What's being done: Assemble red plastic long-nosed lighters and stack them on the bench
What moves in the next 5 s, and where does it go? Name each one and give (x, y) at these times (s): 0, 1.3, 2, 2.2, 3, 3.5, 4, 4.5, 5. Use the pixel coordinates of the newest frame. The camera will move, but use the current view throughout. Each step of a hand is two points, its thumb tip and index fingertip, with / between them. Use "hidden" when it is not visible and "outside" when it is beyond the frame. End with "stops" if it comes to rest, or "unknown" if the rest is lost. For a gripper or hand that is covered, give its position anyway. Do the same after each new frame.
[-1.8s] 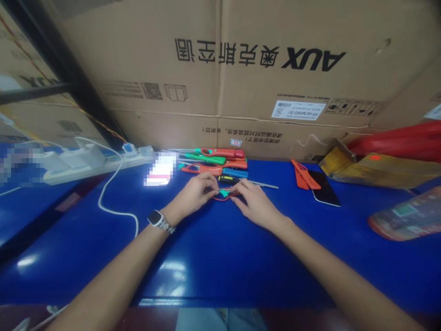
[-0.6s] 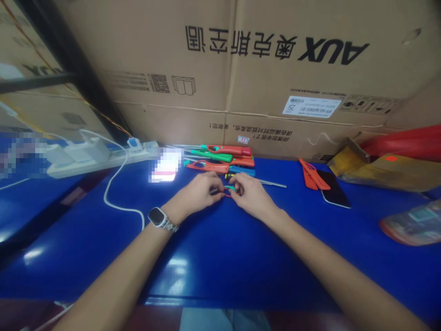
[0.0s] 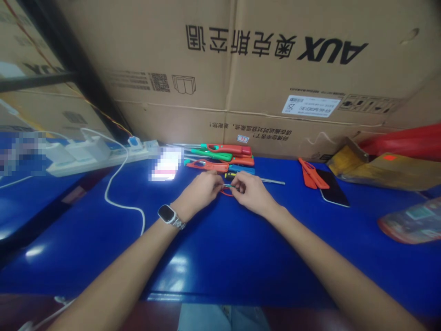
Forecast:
left hand: (220, 185)/(222, 190) (224, 189)/(221, 189) (224, 186)/(228, 183) (223, 184)/(226, 183) (229, 179)/(228, 180) (227, 176)/(224, 180) (233, 186)/(231, 187) (231, 184)/(228, 186) (227, 177)/(225, 181)
right hand: (234, 189)/(233, 190) (233, 189)/(234, 187) (233, 188)/(232, 182) (232, 190)/(229, 188) (234, 190)/(229, 180) (233, 193)/(232, 186) (232, 193)/(228, 190) (231, 191)/(234, 183) (236, 192)/(230, 189)

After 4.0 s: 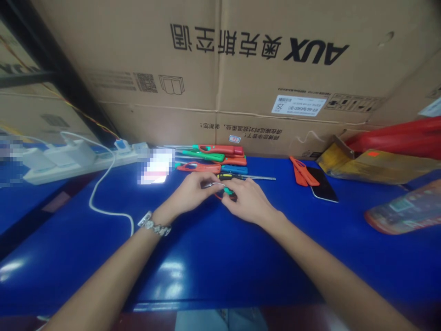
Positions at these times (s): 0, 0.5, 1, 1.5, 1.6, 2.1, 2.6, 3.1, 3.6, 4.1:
red long-nosed lighter body with metal nozzle: (224, 189) (224, 188) (218, 186) (220, 183) (221, 181) (225, 178) stops
left hand: (225, 186)/(223, 188) (223, 185)/(220, 187) (219, 178)/(217, 182) (216, 174)/(210, 167) (214, 170)/(207, 172) (229, 175)/(222, 180) (230, 177)/(224, 182) (228, 178)/(223, 183) (230, 178)/(224, 182) (232, 180)/(227, 185)
right hand: (225, 194)/(221, 191) (223, 192)/(226, 184) (228, 193)/(222, 190) (228, 191)/(225, 191) (229, 190)/(225, 189) (231, 185)/(227, 185) (229, 187)/(225, 185) (228, 187)/(226, 184) (226, 187)/(230, 176) (227, 186)/(225, 173)

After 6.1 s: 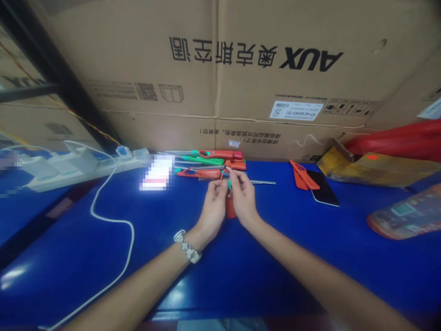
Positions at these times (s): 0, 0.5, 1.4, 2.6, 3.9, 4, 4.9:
red long-nosed lighter body with metal nozzle: (229, 188) (227, 184) (226, 183) (229, 188) (226, 200) stops
left hand: (231, 181)/(227, 185) (229, 180)/(228, 188) (230, 183)/(229, 189) (232, 184)/(225, 189) (223, 195)/(222, 201) (223, 194)/(222, 202) (221, 194)/(222, 195)
right hand: (231, 174)/(227, 175) (231, 175)/(235, 169) (228, 180)/(226, 180) (228, 179)/(228, 187) (227, 199)/(221, 196) (227, 198)/(222, 194) (229, 196)/(225, 192)

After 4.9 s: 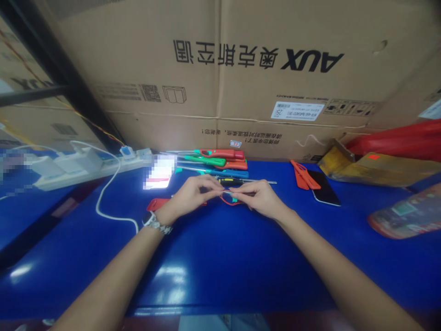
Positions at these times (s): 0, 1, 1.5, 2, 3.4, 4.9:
red long-nosed lighter body with metal nozzle: (230, 197) (226, 198) (229, 199) (229, 200) (217, 198) (220, 196)
red lighter casing half: (160, 204) (160, 204) (160, 204) (160, 204) (160, 204) (243, 201)
left hand: (224, 192)/(224, 193) (224, 193)/(226, 194) (224, 194)/(229, 195) (227, 198)/(231, 193) (195, 164)/(205, 172) (211, 158)/(207, 168)
right hand: (231, 195)/(227, 191) (229, 197)/(225, 195) (230, 197)/(226, 193) (229, 197)/(225, 194) (213, 204)/(213, 201) (240, 184)/(232, 182)

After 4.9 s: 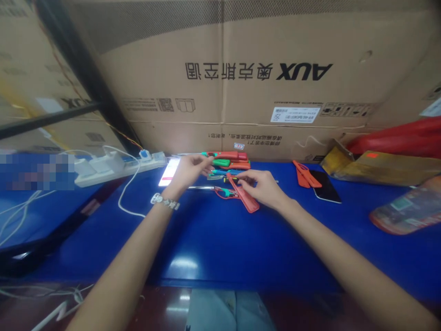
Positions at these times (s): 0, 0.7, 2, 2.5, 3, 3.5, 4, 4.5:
red lighter casing half: (245, 196) (241, 198) (228, 191) (232, 192) (233, 195) (231, 189) stops
left hand: (216, 159)/(213, 167) (232, 183)/(232, 184) (208, 187)/(216, 187) (219, 190)/(218, 192) (218, 197)/(217, 199) (223, 191)/(226, 188) (224, 192)/(224, 190) (224, 194)/(223, 192)
right hand: (242, 181)/(235, 180) (242, 206)/(243, 207) (226, 197)/(225, 187) (229, 195)/(226, 187) (229, 198)/(230, 195) stops

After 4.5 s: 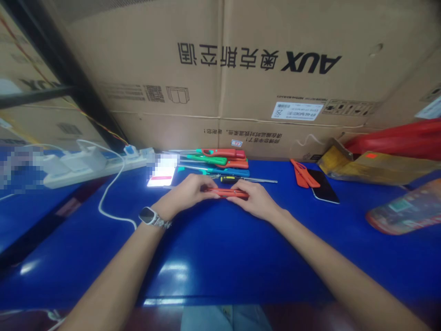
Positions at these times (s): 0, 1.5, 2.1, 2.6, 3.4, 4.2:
red long-nosed lighter body with metal nozzle: (225, 194) (220, 180) (227, 175) (231, 179) (216, 179) (216, 181)
red lighter casing half: (230, 192) (223, 186) (223, 179) (225, 183) (217, 200) (223, 186)
left hand: (221, 195)/(220, 193) (215, 157)/(223, 168) (231, 177)/(225, 186) (232, 185)/(226, 191) (222, 159)/(222, 170) (202, 156)/(204, 167)
right hand: (228, 198)/(231, 194) (218, 192)/(218, 187) (235, 172)/(238, 184) (239, 170)/(239, 173) (220, 188)/(222, 190) (224, 194)/(228, 201)

